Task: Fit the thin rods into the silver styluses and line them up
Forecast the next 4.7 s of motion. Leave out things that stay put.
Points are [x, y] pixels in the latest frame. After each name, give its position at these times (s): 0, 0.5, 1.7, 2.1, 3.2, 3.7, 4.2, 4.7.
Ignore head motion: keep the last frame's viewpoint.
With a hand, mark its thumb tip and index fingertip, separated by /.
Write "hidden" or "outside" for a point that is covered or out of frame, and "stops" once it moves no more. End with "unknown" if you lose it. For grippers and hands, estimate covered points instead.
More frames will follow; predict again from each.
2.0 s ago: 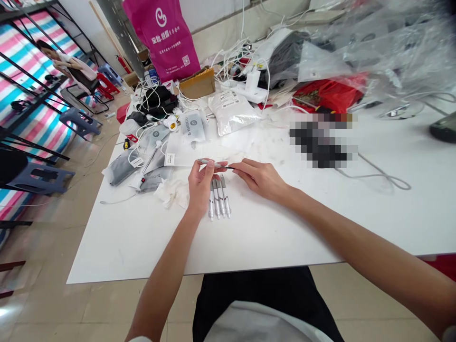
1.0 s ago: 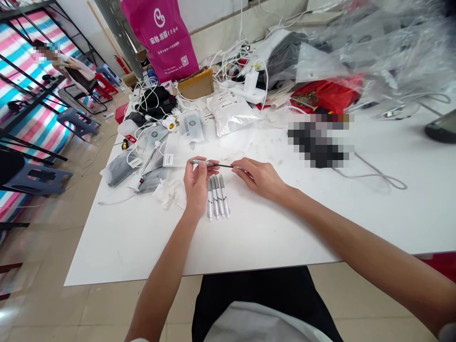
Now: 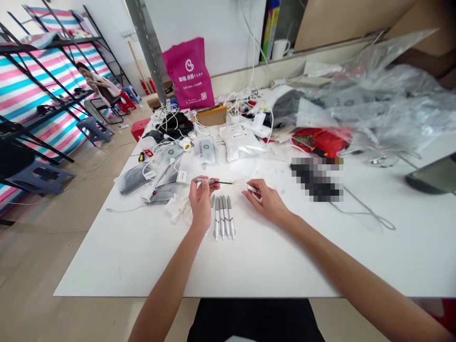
silver stylus pen: [203, 181] [197, 182] [231, 191] [230, 191] [232, 185] [244, 185] [246, 185] [269, 189]
thin dark rod: [225, 182] [216, 181] hidden hidden hidden hidden hidden hidden
left hand: [207, 179]/[208, 180] [198, 178]/[201, 180] [231, 190]/[230, 189] [232, 191]/[232, 190] [226, 186]/[226, 185] [239, 196]/[236, 195] [242, 198]/[241, 198] [221, 182]/[228, 191]
right hand: [245, 194]/[248, 186] [242, 183]/[238, 179] [236, 196]/[236, 193] [237, 196]/[233, 196] [240, 186]/[242, 179] [243, 183]/[249, 181] [243, 185]/[249, 185] [281, 161]/[281, 183]

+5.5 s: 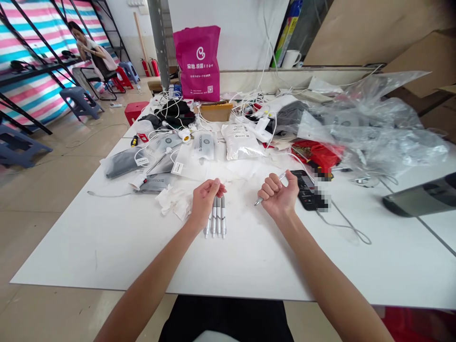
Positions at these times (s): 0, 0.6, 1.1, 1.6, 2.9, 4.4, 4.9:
silver stylus pen: [271, 188] [267, 191] [260, 187] [231, 215] [228, 213] [228, 213] [229, 216]
silver stylus pen: [208, 225] [208, 225] [208, 225] [208, 225] [208, 225] [201, 212] [203, 209]
crumpled white tissue: [173, 201] [173, 201] [173, 201] [178, 207] [260, 242] [272, 169] [272, 169]
left hand: [220, 180]/[224, 190] [219, 180]/[223, 190] [215, 177]/[217, 182] [188, 215]/[182, 199] [258, 273]/[265, 235] [207, 199]/[210, 194] [206, 195]/[208, 190]
right hand: [285, 169]/[282, 188] [279, 171]/[278, 187] [278, 166]/[273, 180] [229, 237]/[223, 215] [266, 242]/[265, 237] [216, 230]/[217, 216] [215, 228]/[216, 208]

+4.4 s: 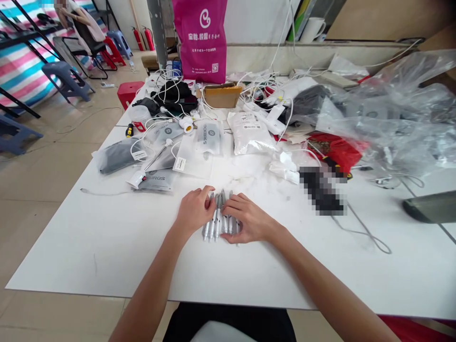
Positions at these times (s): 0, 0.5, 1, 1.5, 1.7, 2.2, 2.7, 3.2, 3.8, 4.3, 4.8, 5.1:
silver stylus pen: [207, 219] [210, 215] [233, 202] [253, 185] [250, 186] [245, 185] [241, 185] [240, 187] [241, 187] [242, 188] [217, 173] [221, 174]
left hand: [212, 199]/[215, 193] [211, 195]/[213, 190] [217, 190]/[212, 187] [209, 185]/[212, 181] [212, 187]/[212, 194] [242, 182]/[246, 172] [236, 185]/[228, 173] [237, 187]/[237, 178] [235, 183]/[231, 186] [232, 180]/[224, 186] [217, 170]/[218, 173] [219, 171]/[220, 175]
right hand: [223, 234]/[223, 219] [222, 234]/[223, 211] [230, 214]/[229, 200] [251, 191]/[251, 187] [250, 192]/[249, 188] [247, 192]/[243, 188] [244, 193]/[242, 191] [246, 193]/[238, 190] [242, 193]/[240, 187] [243, 191]/[244, 188] [249, 188]/[244, 185] [248, 188]/[242, 184]

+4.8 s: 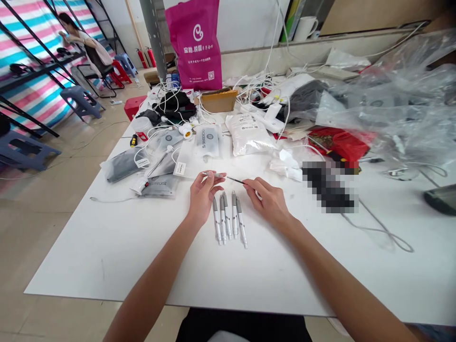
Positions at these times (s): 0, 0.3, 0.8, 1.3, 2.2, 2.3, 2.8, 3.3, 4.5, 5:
silver stylus pen: [214, 175] [218, 176] [210, 175] [212, 176] [239, 188] [239, 188] [238, 189] [237, 188] [242, 188] [272, 178]
left hand: [213, 172]/[216, 175] [216, 173]/[218, 176] [211, 172]/[212, 175] [210, 171]/[211, 174] [226, 178]/[225, 179] [232, 182]/[231, 182] [238, 189]/[236, 187] [237, 190]/[235, 185] [227, 181]/[228, 182] [227, 181]/[227, 180]
right hand: [248, 188]/[243, 185] [247, 188]/[242, 185] [247, 188]/[244, 184] [246, 187]/[248, 183] [242, 193]/[244, 188] [241, 194]/[244, 190] [241, 194]/[242, 191] [241, 193]/[241, 189] [244, 191]/[242, 192] [290, 160]/[281, 173]

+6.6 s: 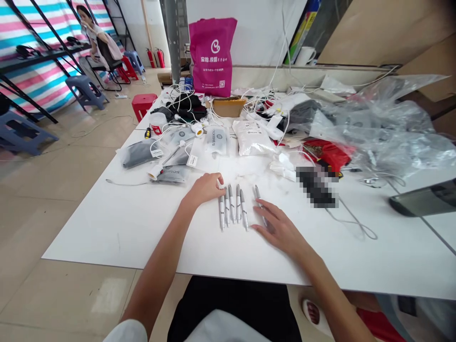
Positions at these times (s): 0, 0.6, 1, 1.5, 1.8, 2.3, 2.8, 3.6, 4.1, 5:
silver stylus pen: [221, 207] [257, 174] [256, 174] [251, 180] [250, 180] [249, 182] [254, 184] [269, 181] [275, 180] [278, 183]
thin dark rod: hidden hidden hidden hidden hidden hidden hidden [245, 183] [249, 179] [254, 173]
grey stylus tip section: hidden hidden hidden hidden hidden hidden [233, 184] [228, 182] [224, 179] [217, 180]
left hand: [223, 193]/[223, 188] [233, 174]/[233, 166] [228, 175]/[226, 172] [232, 178]/[232, 188] [238, 182]/[233, 175] [243, 186]/[237, 182] [239, 182]/[235, 191] [239, 183]/[237, 183] [235, 179]/[234, 179] [223, 183]/[224, 186]
right hand: [255, 225]/[252, 207] [259, 181]/[253, 181] [262, 182]/[257, 179] [256, 188]/[252, 185] [258, 188]/[253, 185] [256, 190]/[252, 187] [255, 190]/[251, 185] [261, 186]/[255, 183] [264, 182]/[259, 180] [267, 179]/[263, 178]

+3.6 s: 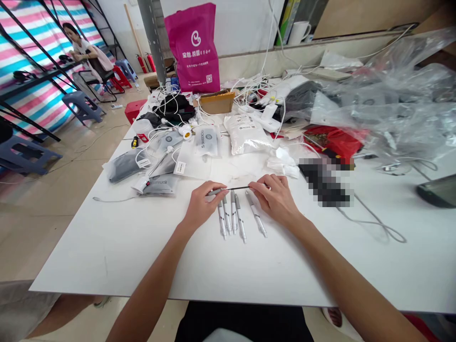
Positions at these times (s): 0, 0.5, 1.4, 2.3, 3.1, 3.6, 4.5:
silver stylus pen: [262, 187] [268, 186] [272, 189] [262, 189] [263, 193] [258, 191] [251, 193]
thin dark rod: [238, 188] [241, 184] [247, 177] [236, 186] [238, 186] [236, 192] [229, 192]
left hand: [228, 192]/[228, 190] [223, 188]/[223, 187] [214, 190]/[216, 192] [216, 187]/[217, 188] [217, 189]/[220, 179] [229, 198]/[233, 195] [227, 196]/[231, 196]
right hand: [256, 190]/[249, 188] [259, 186]/[253, 184] [262, 182]/[257, 181] [253, 188]/[249, 187] [255, 188]/[249, 186] [251, 194]/[243, 192] [247, 197]/[242, 192]

